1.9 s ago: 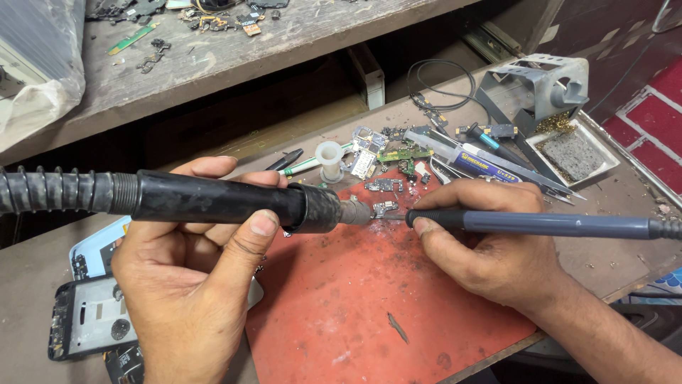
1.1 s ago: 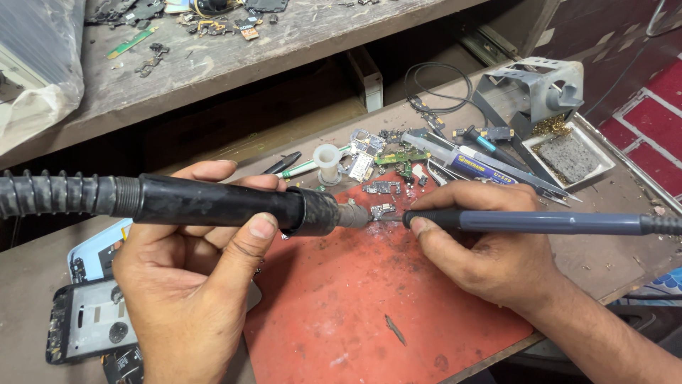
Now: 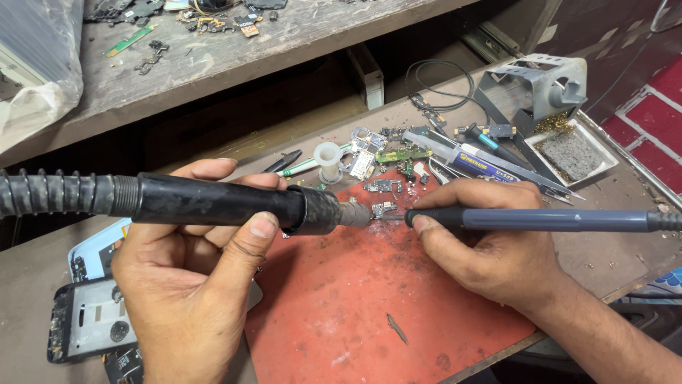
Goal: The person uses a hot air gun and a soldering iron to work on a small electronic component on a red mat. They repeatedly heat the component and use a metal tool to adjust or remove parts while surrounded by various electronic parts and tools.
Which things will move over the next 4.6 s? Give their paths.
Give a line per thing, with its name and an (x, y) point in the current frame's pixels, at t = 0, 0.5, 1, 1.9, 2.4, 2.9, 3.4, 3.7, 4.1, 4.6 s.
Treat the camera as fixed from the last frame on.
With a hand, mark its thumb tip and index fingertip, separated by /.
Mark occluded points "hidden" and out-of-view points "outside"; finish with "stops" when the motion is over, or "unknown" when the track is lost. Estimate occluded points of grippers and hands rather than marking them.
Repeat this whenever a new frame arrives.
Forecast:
black hot air gun: (211, 203) (211, 204) (231, 209) (215, 202) stops

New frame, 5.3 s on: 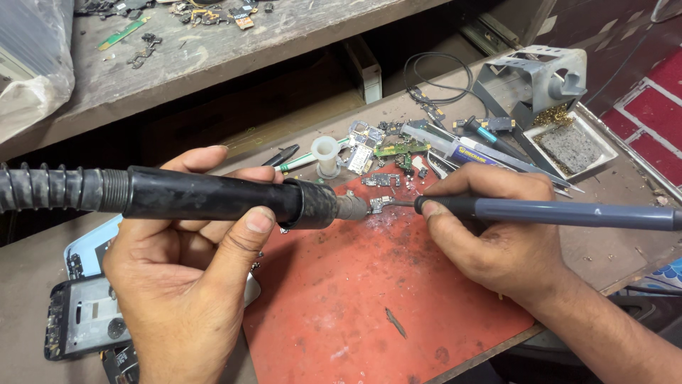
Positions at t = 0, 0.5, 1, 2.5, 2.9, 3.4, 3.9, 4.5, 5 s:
blue-grey soldering iron: (540, 211) (538, 213) (528, 219) (528, 221) (527, 225) (520, 232) (523, 201) (524, 211) (524, 212)
right hand: (435, 206)/(433, 203) (431, 208)/(431, 203) (422, 213)/(420, 204) (423, 216)/(418, 206) (425, 217)/(421, 206) (425, 216)/(417, 200) (423, 207)/(421, 199) stops

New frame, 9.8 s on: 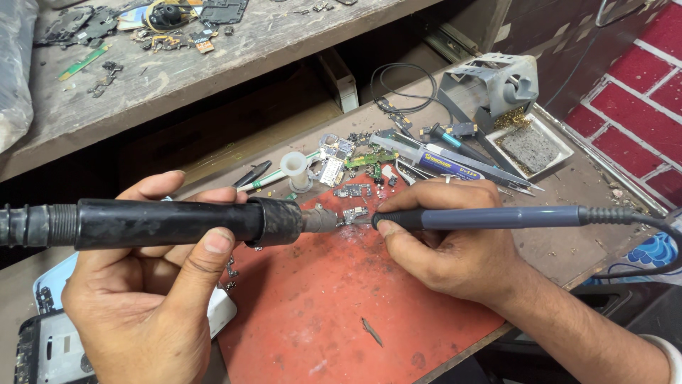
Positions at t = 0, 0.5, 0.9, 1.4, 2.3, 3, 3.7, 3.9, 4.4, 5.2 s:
blue-grey soldering iron: (476, 219) (475, 219) (474, 221) (474, 220) (474, 219) (479, 219) (496, 209) (499, 211) (479, 221) (480, 223)
right hand: (392, 228)/(388, 218) (391, 229)/(387, 219) (391, 229)/(387, 221) (390, 227)/(386, 219) (390, 227)/(386, 219) (392, 225)/(388, 217) (403, 212)/(406, 208) (404, 207)/(405, 204) (389, 217)/(388, 204) (390, 218)/(392, 208)

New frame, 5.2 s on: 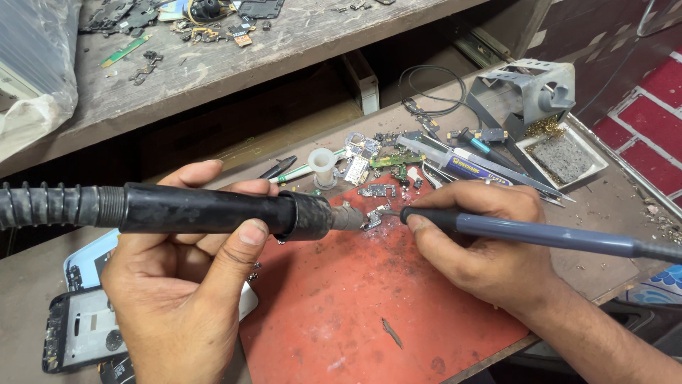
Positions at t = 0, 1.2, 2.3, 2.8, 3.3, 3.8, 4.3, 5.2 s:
right hand: (420, 220)/(422, 211) (418, 216)/(420, 207) (418, 216)/(420, 206) (416, 219)/(420, 208) (415, 233)/(413, 225) (419, 223)/(419, 214) (416, 224)/(414, 209) (417, 218)/(419, 209)

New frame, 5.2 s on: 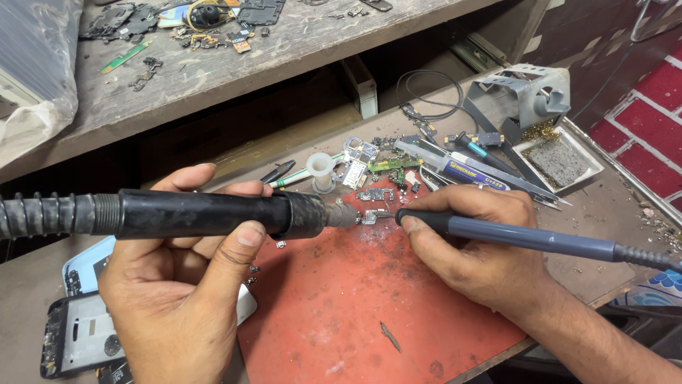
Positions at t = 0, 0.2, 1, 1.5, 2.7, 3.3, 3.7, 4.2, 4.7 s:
blue-grey soldering iron: (506, 235) (510, 234) (507, 233) (506, 235) (508, 239) (510, 238) (510, 238) (505, 238) (528, 238)
right hand: (414, 222)/(416, 212) (417, 220)/(417, 211) (416, 220)/(418, 212) (414, 221)/(416, 212) (414, 231)/(414, 222) (417, 230)/(415, 221) (415, 231)/(415, 222) (412, 230)/(412, 221) (430, 211)/(426, 201)

